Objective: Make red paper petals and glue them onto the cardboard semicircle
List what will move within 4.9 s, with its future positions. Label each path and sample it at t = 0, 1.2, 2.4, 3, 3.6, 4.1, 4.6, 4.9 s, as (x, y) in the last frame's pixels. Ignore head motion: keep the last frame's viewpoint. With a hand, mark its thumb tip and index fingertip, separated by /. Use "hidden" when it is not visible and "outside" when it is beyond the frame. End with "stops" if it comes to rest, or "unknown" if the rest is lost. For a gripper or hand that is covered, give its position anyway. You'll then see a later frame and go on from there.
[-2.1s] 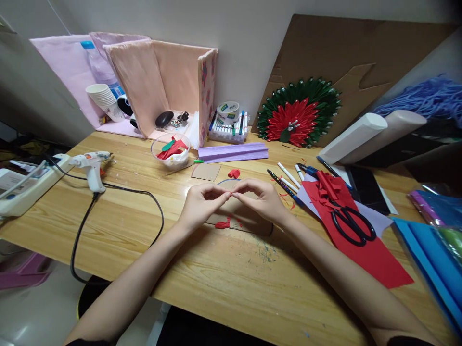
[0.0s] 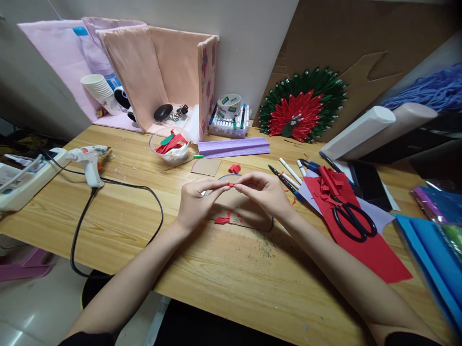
right hand: (236, 187)/(235, 185) (235, 190)/(234, 187) (237, 189)/(242, 180) (234, 191)/(244, 178) (234, 189)/(238, 184) (234, 190)/(237, 186) (235, 190)/(234, 185) (237, 189)/(233, 184)

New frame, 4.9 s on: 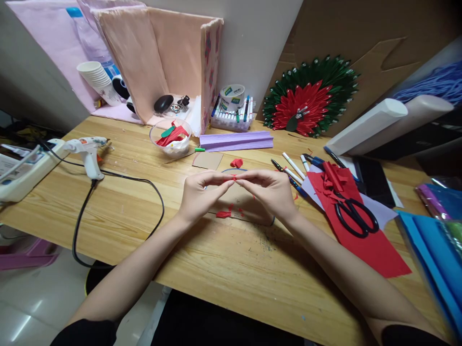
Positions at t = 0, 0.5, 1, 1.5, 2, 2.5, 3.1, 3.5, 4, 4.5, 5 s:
left hand: (233, 184)/(235, 178) (234, 183)/(233, 181) (233, 183)/(234, 181) (231, 182)/(232, 180) (232, 181)/(231, 175) (231, 178)/(229, 170) (230, 176)/(228, 186) (237, 183)/(228, 190) (236, 182)/(231, 182) (231, 179)/(229, 178) (231, 180)/(225, 175)
right hand: (240, 182)/(236, 178) (240, 181)/(238, 180) (240, 181)/(238, 180) (240, 180)/(238, 180) (239, 180)/(240, 176) (236, 182)/(238, 177) (233, 181)/(235, 179) (233, 182)/(235, 178) (230, 185)/(232, 181) (235, 183)/(232, 178) (230, 185)/(232, 183)

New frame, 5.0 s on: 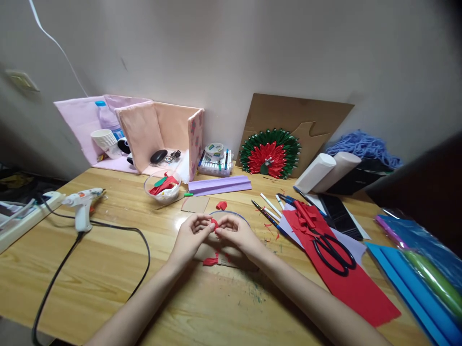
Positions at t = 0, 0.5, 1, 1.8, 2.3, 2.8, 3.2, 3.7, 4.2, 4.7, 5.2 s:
small red paper petal: (214, 223) (216, 225) (216, 225) (221, 221) (223, 204) (227, 203) (231, 202) (235, 201) stops
small red paper petal: hidden hidden hidden hidden hidden (212, 217) (212, 216) (211, 217) (210, 222) (218, 209) (232, 205)
bunch of red paper scraps: (306, 225) (306, 225) (306, 225) (306, 225) (306, 225) (306, 225) (306, 225) (306, 225) (306, 225) (306, 225) (305, 214)
folded red paper strip: (304, 213) (304, 213) (304, 213) (304, 213) (304, 213) (304, 213) (304, 213) (304, 213) (304, 213) (304, 213) (301, 204)
left hand: (216, 225)/(211, 219) (217, 228)/(212, 219) (216, 228)/(211, 218) (218, 229)/(214, 221) (213, 225)/(212, 220) (212, 221)/(213, 223) (207, 214)/(210, 221) (210, 219)/(211, 220) (211, 221)/(209, 221) (220, 208)/(219, 210) (310, 210)/(300, 203)
right hand: (215, 231)/(217, 228) (216, 228)/(219, 230) (216, 228)/(219, 230) (223, 218)/(225, 219) (225, 205)/(225, 206) (213, 217)/(215, 213) (213, 218)/(215, 215) (217, 225)/(211, 227) (211, 222)/(211, 220) (262, 222)/(260, 223) (333, 250)/(329, 241)

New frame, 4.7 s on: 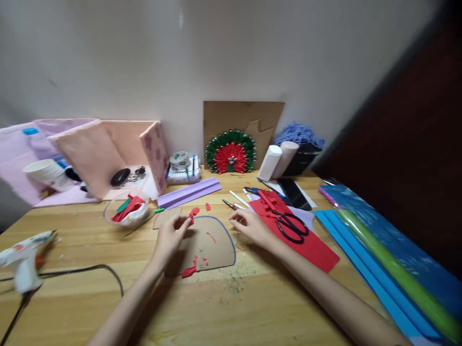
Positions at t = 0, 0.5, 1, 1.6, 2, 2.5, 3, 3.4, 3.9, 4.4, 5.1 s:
small red paper petal: (191, 219) (204, 212) stops
black scissors: (285, 222) (285, 220) (294, 215) (289, 217) (289, 217) (289, 216) (289, 215) (289, 215) (289, 215) (289, 215) (208, 222)
bunch of red paper scraps: (270, 207) (268, 202) (264, 201) (246, 188) (251, 217) (238, 208) (251, 234) (264, 262) (275, 262) (250, 217) (125, 205)
folded red paper strip: (266, 199) (264, 195) (235, 193) hidden hidden hidden hidden (247, 240) (261, 245) hidden hidden
left hand: (191, 219)/(191, 220) (270, 199)/(262, 194) (236, 186)/(239, 186) (239, 195)/(241, 196) (253, 226)/(244, 221) (230, 208)/(229, 208) unknown
right hand: (231, 221)/(231, 222) (292, 227)/(289, 221) (302, 226)/(300, 220) (294, 224)/(297, 221) (292, 224)/(297, 221) (291, 223)/(297, 220) (292, 222)/(297, 219) (292, 223)/(297, 219) (292, 223)/(297, 219) (293, 224)/(296, 218) (215, 228)/(214, 221)

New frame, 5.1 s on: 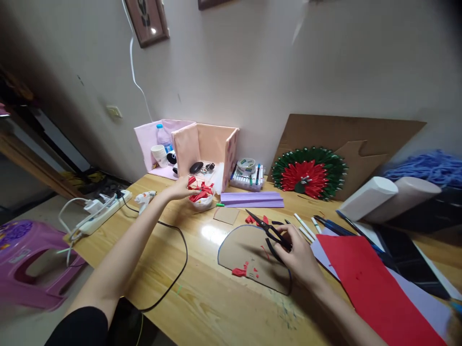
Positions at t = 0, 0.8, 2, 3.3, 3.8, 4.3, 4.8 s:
black scissors: (271, 233) (318, 239) (368, 273) (302, 261) stops
folded red paper strip: hidden (295, 221) (345, 270) (324, 257) stops
large red paper sheet: (375, 293) (375, 293) (396, 299) (390, 307) stops
small crumpled red paper piece: (239, 272) (239, 272) (239, 272) (245, 271) (243, 271) (243, 268) (244, 259)
left hand: (199, 191)/(195, 185) (315, 224)/(302, 224) (343, 269)/(340, 272) (241, 273)/(243, 273) (240, 277)/(242, 276) (241, 270)/(241, 271) (242, 261)/(241, 262)
right hand: (276, 241)/(276, 234) (296, 240)/(301, 235) (347, 275)/(348, 269) (306, 268)/(308, 258) (248, 276)/(246, 278) (247, 269)/(246, 272) (248, 262)/(248, 265)

